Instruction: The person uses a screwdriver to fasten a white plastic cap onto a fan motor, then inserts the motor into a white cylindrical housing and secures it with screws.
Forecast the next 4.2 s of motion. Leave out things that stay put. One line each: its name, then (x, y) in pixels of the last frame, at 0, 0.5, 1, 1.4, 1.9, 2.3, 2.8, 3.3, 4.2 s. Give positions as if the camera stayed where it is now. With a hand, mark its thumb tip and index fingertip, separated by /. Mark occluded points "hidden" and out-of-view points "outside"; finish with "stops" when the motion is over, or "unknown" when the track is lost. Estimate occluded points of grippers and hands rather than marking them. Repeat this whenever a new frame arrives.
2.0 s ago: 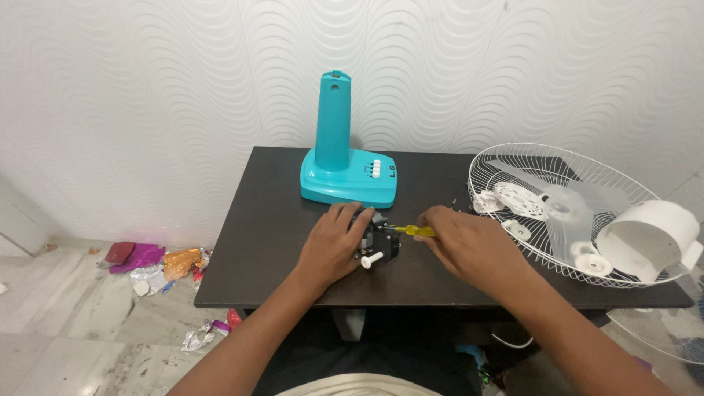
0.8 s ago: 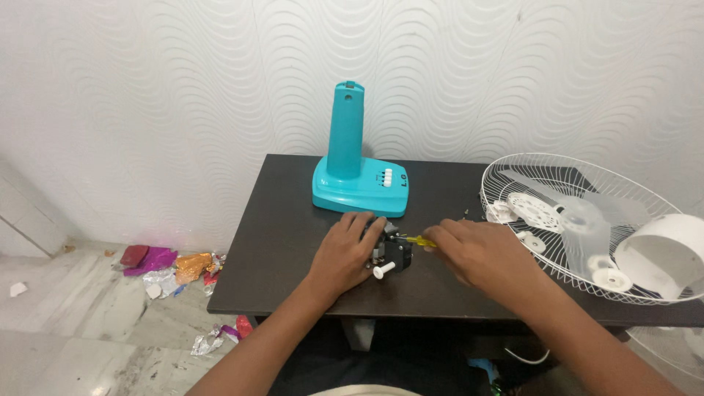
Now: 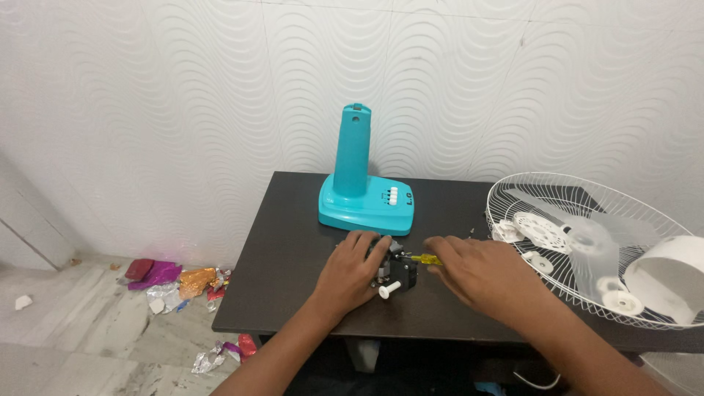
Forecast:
right hand: (431, 271)/(435, 249) (432, 272)/(439, 245) (439, 271)/(439, 252) (431, 265)/(447, 257) (429, 272)/(440, 258) (427, 273)/(432, 253) (436, 273)/(422, 257) (434, 269)/(430, 250) (436, 263)/(426, 244)

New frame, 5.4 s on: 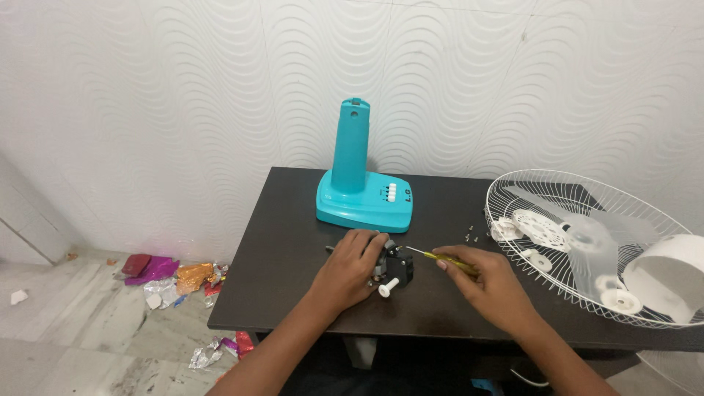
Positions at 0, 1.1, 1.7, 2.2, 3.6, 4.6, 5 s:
gray metal fan motor with black gearbox: (380, 262) (380, 263) (373, 249) (352, 235) (378, 253) (384, 264) (385, 264)
yellow-handled screwdriver: (443, 259) (430, 256) (457, 257) (443, 265) stops
left hand: (380, 276)/(385, 235) (382, 280)/(388, 237) (396, 275)/(376, 223) (378, 254)/(358, 219) (384, 275)/(388, 218) (349, 277)/(389, 243) (391, 307)/(381, 239)
right hand: (440, 266)/(433, 251) (426, 254)/(426, 254) (456, 262)/(451, 251) (440, 273)/(442, 255) (442, 274)/(447, 260) (483, 264)/(482, 249) (472, 264)/(479, 260)

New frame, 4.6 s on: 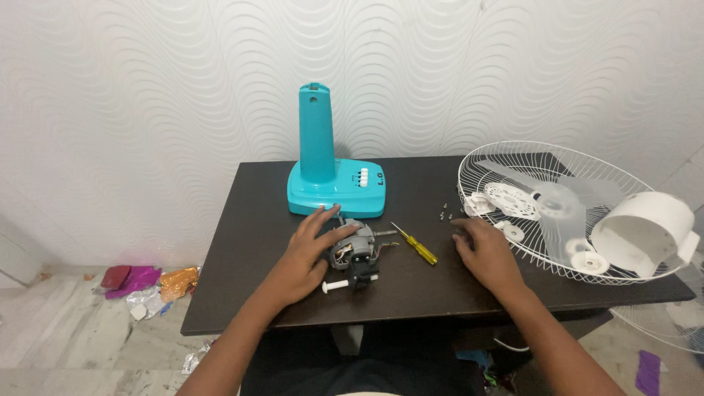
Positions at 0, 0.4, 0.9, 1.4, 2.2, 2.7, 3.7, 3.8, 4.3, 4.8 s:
gray metal fan motor with black gearbox: (353, 249) (353, 248) (349, 248) (345, 248) (330, 239) (355, 237) (385, 220) (386, 220) (383, 219) (346, 217)
left hand: (320, 265)/(356, 227) (361, 290)/(347, 224) (359, 289)/(346, 221) (352, 290)/(337, 221) (316, 244)/(324, 220) (327, 223)/(352, 212) (384, 226)/(374, 203) (385, 226)/(373, 204) (386, 234)/(373, 200) (353, 233)/(335, 200)
right hand: (455, 238)/(453, 224) (445, 239)/(452, 234) (443, 240)/(447, 236) (440, 239)/(445, 230) (403, 262)/(406, 238) (399, 265)/(409, 198) (543, 182)/(570, 163) (601, 220)/(653, 181) (574, 210)/(577, 204) (505, 234)/(521, 225)

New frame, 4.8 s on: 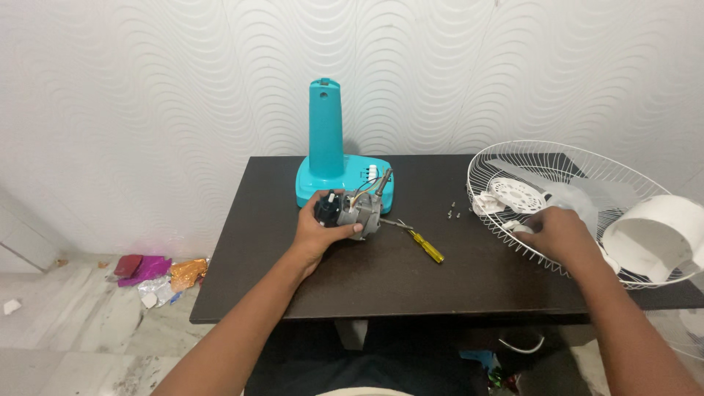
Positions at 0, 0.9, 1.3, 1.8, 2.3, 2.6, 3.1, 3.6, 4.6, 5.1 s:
gray metal fan motor with black gearbox: (353, 212) (357, 216) (357, 217) (358, 220) (355, 222) (365, 235) (373, 238) (374, 231) (373, 234) (377, 230)
small round white plastic cap: (518, 229) (423, 222) (425, 222) (426, 224) (429, 220) stops
left hand: (359, 228)/(343, 195) (363, 234)/(345, 198) (364, 234)/(345, 198) (366, 244)/(349, 205) (361, 243)/(342, 205) (365, 244)/(353, 223) (378, 231)/(351, 213) (389, 274)/(398, 207) (380, 239)/(372, 212) (375, 257)/(363, 207)
right hand: (513, 236)/(530, 227) (434, 214)/(422, 223) (424, 232)/(428, 216) (425, 233)/(429, 221) (429, 228)/(433, 217) (433, 224)/(438, 214) stops

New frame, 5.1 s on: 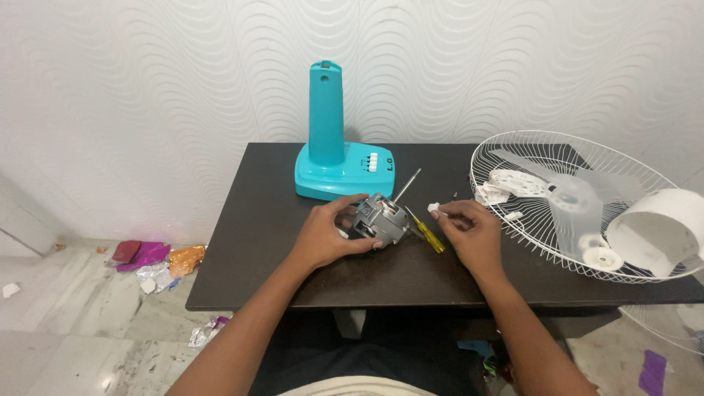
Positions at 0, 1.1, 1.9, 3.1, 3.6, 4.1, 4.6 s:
gray metal fan motor with black gearbox: (380, 220) (378, 228) (385, 226) (366, 215) stops
small round white plastic cap: (435, 208) (433, 210) (432, 219) (436, 216) (435, 215) (446, 220) (446, 226)
left hand: (377, 247)/(365, 197) (361, 268)/(391, 215) (387, 263)/(387, 203) (368, 239)/(355, 192) (418, 260)/(431, 245) (447, 228)/(450, 197) (447, 238)/(447, 201)
right hand: (437, 214)/(440, 209) (436, 216)/(438, 211) (442, 216)/(439, 212) (464, 249)/(462, 241) (448, 230)/(439, 216) (454, 232)/(449, 223) (460, 227)/(454, 218)

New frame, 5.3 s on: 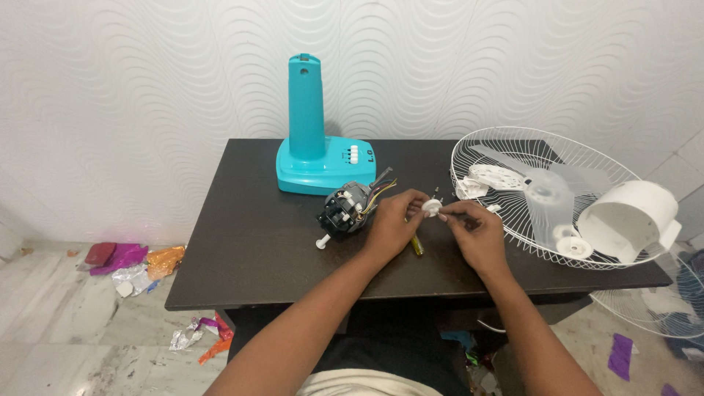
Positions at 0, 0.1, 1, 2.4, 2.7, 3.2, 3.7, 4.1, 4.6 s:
gray metal fan motor with black gearbox: (349, 207) (349, 207) (349, 207) (357, 214) (375, 221) (384, 228) (354, 222) (352, 223) (347, 213)
small round white plastic cap: (431, 207) (433, 208) (433, 209) (396, 214) (408, 211) (420, 202) (415, 205) (388, 216) (391, 213)
left hand: (427, 214)/(428, 200) (428, 213)/(429, 200) (430, 213)/(429, 199) (373, 247)/(357, 191) (400, 248)/(374, 201) (374, 261)/(381, 203) (361, 256)/(328, 187) (362, 256)/(334, 204) (359, 244)/(324, 200)
right hand: (443, 218)/(441, 210) (443, 218)/(441, 210) (435, 217)/(440, 206) (401, 224)/(398, 212) (415, 219)/(409, 212) (429, 209)/(422, 203) (425, 212)/(415, 203) (392, 234)/(386, 214) (390, 230)/(392, 212)

